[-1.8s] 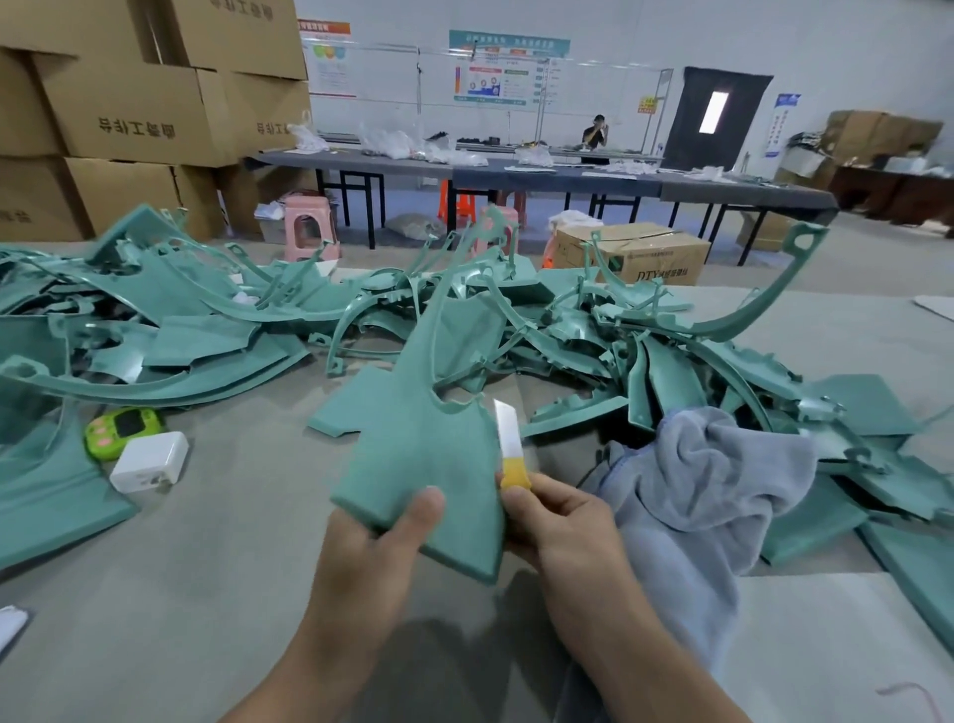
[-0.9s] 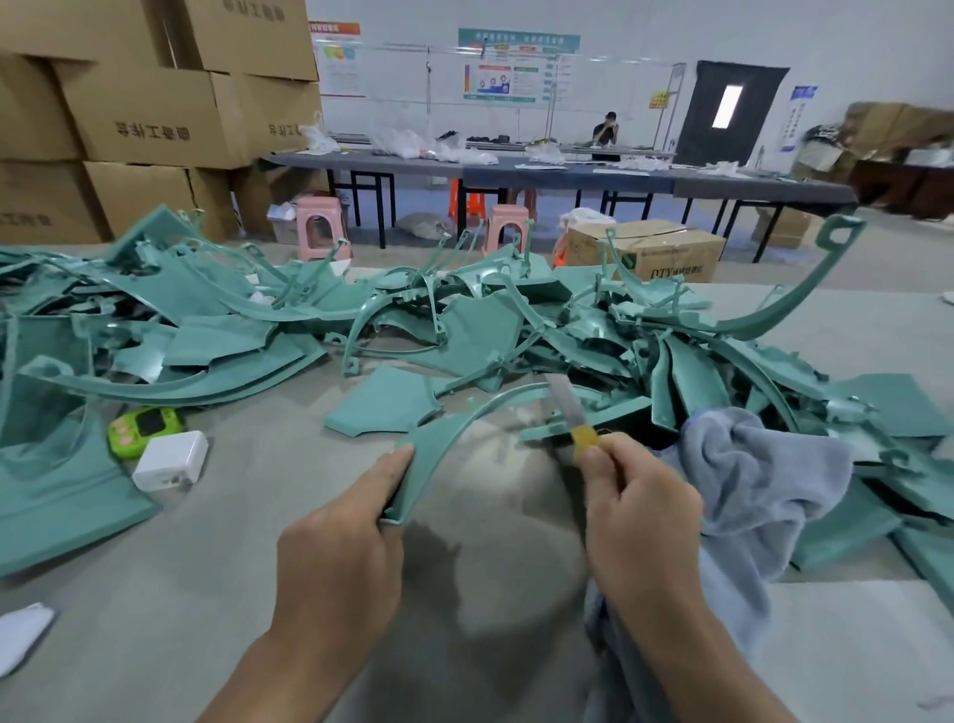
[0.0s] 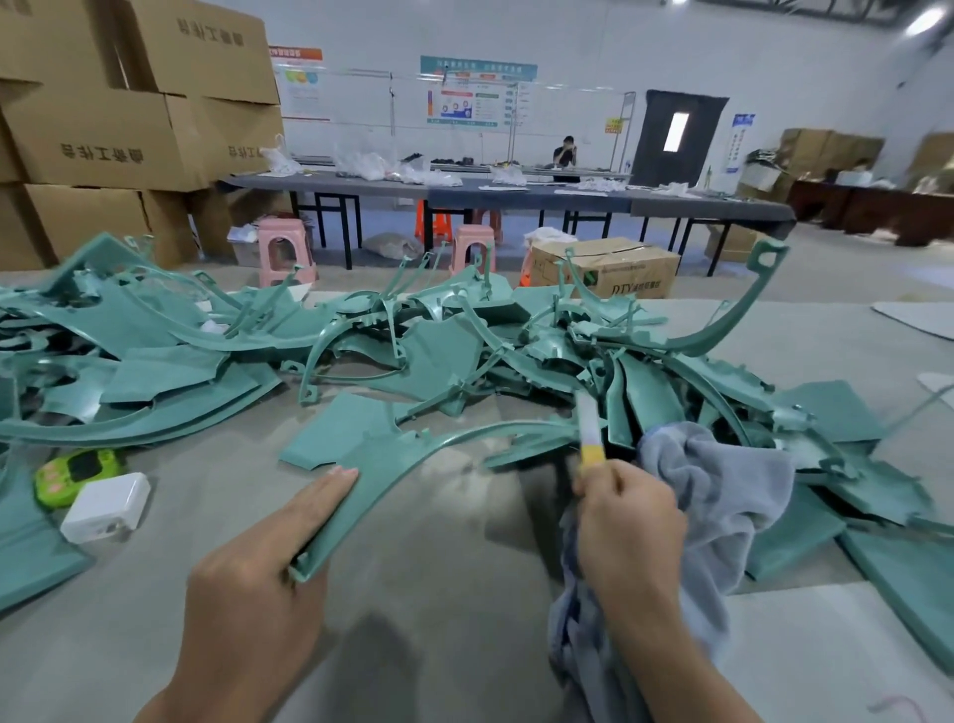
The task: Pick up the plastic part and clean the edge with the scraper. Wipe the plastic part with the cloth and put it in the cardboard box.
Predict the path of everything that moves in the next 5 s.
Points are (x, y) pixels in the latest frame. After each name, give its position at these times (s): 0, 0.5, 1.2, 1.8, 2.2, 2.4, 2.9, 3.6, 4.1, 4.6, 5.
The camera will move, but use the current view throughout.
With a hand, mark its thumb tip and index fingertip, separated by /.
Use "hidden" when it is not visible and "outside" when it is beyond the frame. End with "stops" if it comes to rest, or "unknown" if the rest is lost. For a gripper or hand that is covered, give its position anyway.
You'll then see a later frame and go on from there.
green curved plastic part: (376, 474) (375, 472) (380, 489) (336, 478) (341, 486) (361, 501) (370, 499) (387, 473) (383, 517) (345, 545) (340, 515)
yellow-handled scraper blade: (590, 437) (512, 458) (441, 505) (463, 579) (463, 579) (463, 579) (463, 579) (463, 579) (463, 579) hidden hidden
grey-blue cloth: (708, 514) (708, 514) (708, 514) (708, 514) (670, 513) (549, 540) (501, 579) (433, 624) (500, 591) (475, 579) (502, 600)
left hand: (327, 551)/(356, 478) (338, 538)/(360, 479) (325, 565)/(360, 487) (318, 513)/(309, 482) (316, 507)/(325, 490) (341, 521)/(355, 497) (355, 503)/(364, 553) (311, 486)/(331, 566) (340, 513)/(346, 582) (303, 494)/(312, 570) (267, 488)/(302, 549)
right hand: (594, 465)/(579, 502) (511, 494)/(513, 529) (446, 529)/(455, 549) (502, 512)/(528, 552) (621, 513)/(622, 528) (567, 473)/(566, 497) (443, 457)/(443, 493) (346, 518)/(345, 548) (499, 399)/(502, 414) (375, 473)/(389, 501) (411, 519)/(394, 537)

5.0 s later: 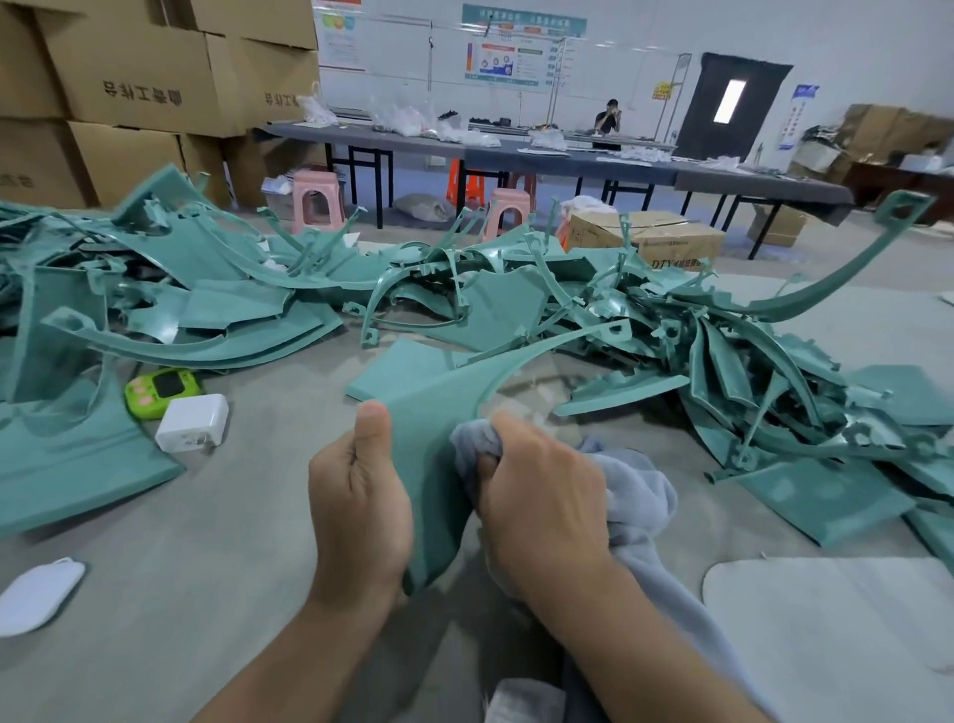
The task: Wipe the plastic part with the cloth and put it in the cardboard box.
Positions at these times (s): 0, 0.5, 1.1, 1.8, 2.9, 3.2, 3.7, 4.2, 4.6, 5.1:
green curved plastic part: (428, 440) (428, 416) (405, 452) (487, 385) (434, 482) (431, 468) (439, 432) (485, 494) (506, 482) (491, 446)
grey-blue cloth: (626, 514) (614, 505) (627, 515) (569, 550) (638, 507) (661, 510) (637, 508) (594, 537) (612, 516) (618, 584)
left hand: (370, 404)/(386, 470) (374, 409)/(412, 458) (337, 411)/(380, 420) (481, 426)/(482, 398) (451, 443)/(459, 400) (406, 440)/(420, 397) (410, 417)/(430, 390) (479, 463)/(498, 424) (482, 477)/(513, 431) (472, 467)/(490, 418)
right hand: (490, 452)/(477, 466) (439, 447)/(437, 458) (489, 461)/(498, 477) (506, 440)/(498, 449) (497, 439)/(480, 422) (511, 495)/(497, 484) (476, 502)/(457, 499) (537, 360)/(548, 397) (513, 297)/(517, 304) (555, 508)/(552, 486)

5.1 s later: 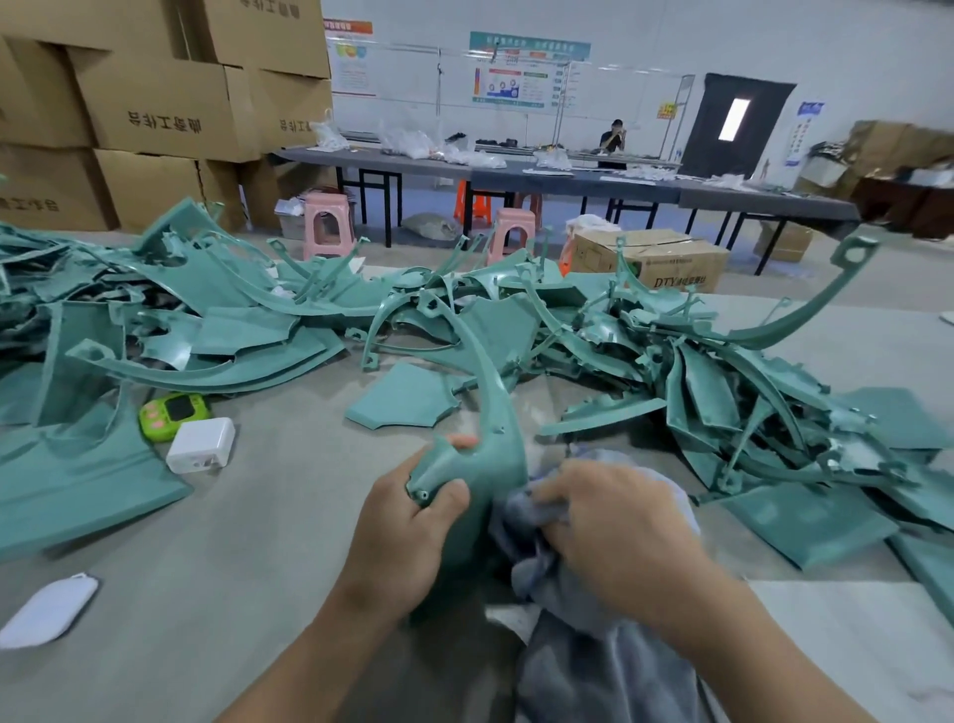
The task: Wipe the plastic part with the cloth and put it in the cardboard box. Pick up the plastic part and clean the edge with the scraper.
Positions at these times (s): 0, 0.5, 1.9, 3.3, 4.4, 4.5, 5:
green curved plastic part: (477, 470) (419, 431) (488, 453) hidden hidden hidden hidden
grey-blue cloth: (581, 604) (661, 544) stops
left hand: (458, 490)/(476, 443) (408, 450)/(408, 402) (451, 466)/(419, 397) unknown
right hand: (535, 530)/(536, 509) (432, 494)/(427, 437) (517, 482)/(495, 457) unknown

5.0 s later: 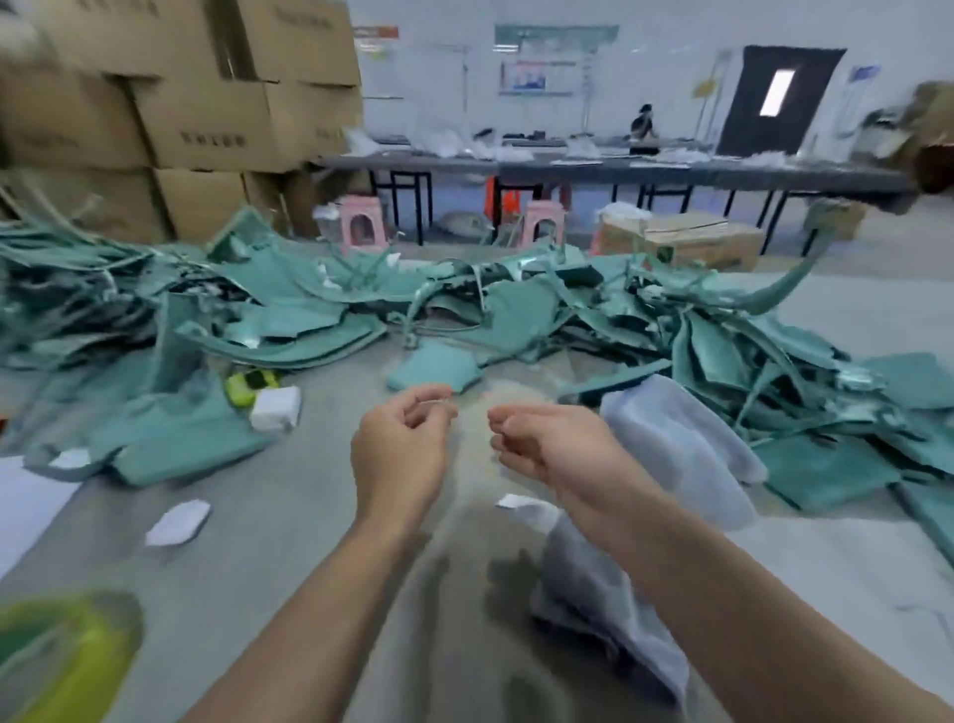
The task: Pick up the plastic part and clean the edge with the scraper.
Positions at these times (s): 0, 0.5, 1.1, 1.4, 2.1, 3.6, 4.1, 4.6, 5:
yellow-handled scraper blade: (527, 495) (527, 495) (527, 495) (527, 495) (527, 495) (549, 472) (543, 408) (468, 425) (507, 405)
green curved plastic part: (437, 367) (432, 375) (431, 393) (440, 380) (439, 413) (411, 380) (450, 407) (472, 427) (465, 428)
left hand: (444, 409)/(452, 396) (394, 423)/(370, 381) (388, 384)/(369, 365) (342, 363)/(367, 364) (402, 388)/(397, 378) (399, 383)/(390, 381) (427, 413)/(442, 386) (447, 441)/(471, 399) (446, 436)/(465, 409)
right hand: (502, 433)/(485, 424) (433, 388)/(452, 352) (449, 394)/(456, 393) (477, 401)/(479, 397) (564, 453)/(574, 468) (568, 499)/(570, 499) (551, 448)/(557, 455) (484, 450)/(506, 481) (520, 432)/(529, 465)

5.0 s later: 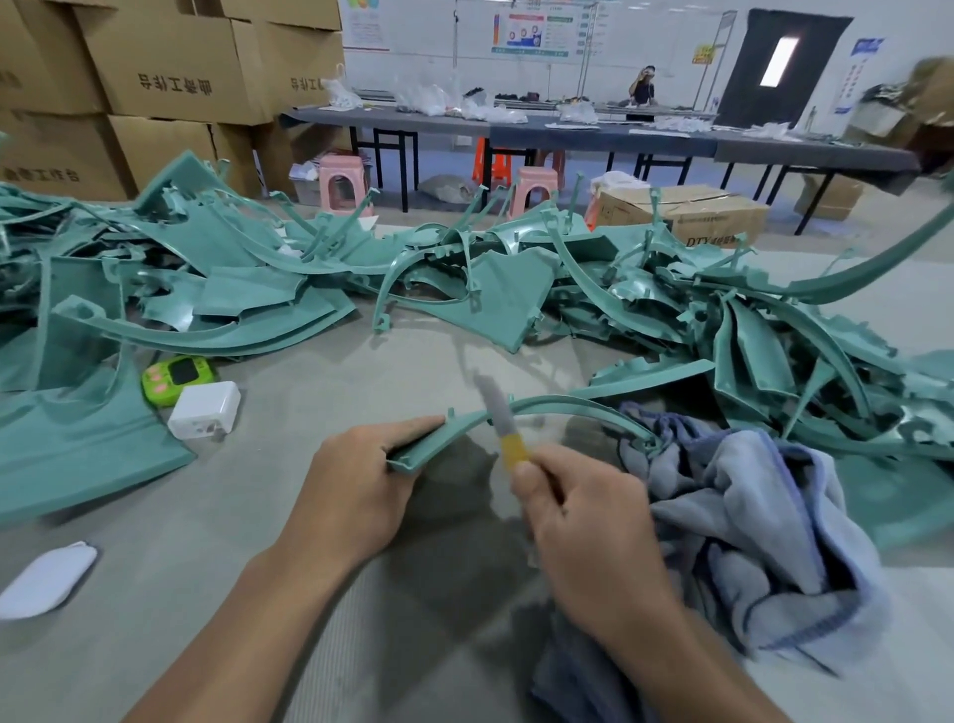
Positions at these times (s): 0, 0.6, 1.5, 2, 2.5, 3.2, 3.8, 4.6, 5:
yellow-handled scraper blade: (505, 428) (554, 416) (528, 448) (541, 437) (612, 394) (593, 430) (588, 433) (517, 453) (501, 475)
green curved plastic part: (447, 432) (445, 424) (418, 449) (418, 456) (413, 453) (411, 453) (417, 462) (425, 467) (423, 469)
left hand: (421, 452)/(447, 417) (425, 440)/(447, 399) (375, 431)/(398, 413) (374, 436)/(397, 412) (364, 436)/(387, 420) (370, 436)/(381, 413) (375, 449)/(387, 435) (382, 446)/(376, 460) (379, 448)/(391, 448)
right hand: (520, 457)/(533, 504) (560, 436)/(573, 486) (553, 460)/(575, 504) (553, 447)/(564, 489) (613, 423)/(606, 457) (611, 429)/(603, 464) (601, 431)/(595, 465) (540, 459)/(555, 493) (539, 479)/(522, 479)

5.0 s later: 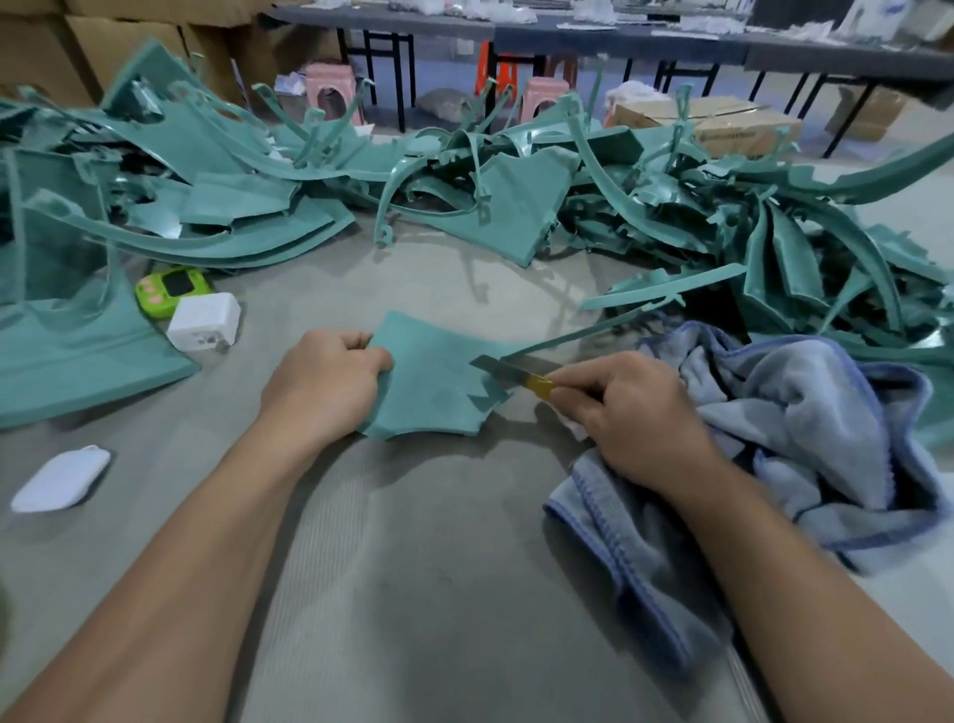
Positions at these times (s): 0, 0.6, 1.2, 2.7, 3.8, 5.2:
yellow-handled scraper blade: (517, 376) (538, 409) (536, 391) (518, 322) (618, 286) (555, 386)
green curved plastic part: (432, 380) (439, 386) (433, 378) (439, 323) (443, 362) (445, 381)
left hand: (387, 357)/(398, 359) (393, 361)/(410, 355) (380, 354)/(392, 366) (404, 330)/(392, 340) (409, 312)/(422, 334) (429, 327)/(443, 353)
right hand: (553, 390)/(534, 390) (569, 416)/(551, 411) (560, 401)/(547, 408) (530, 347)/(530, 382) (594, 317)/(570, 330) (547, 403)/(527, 433)

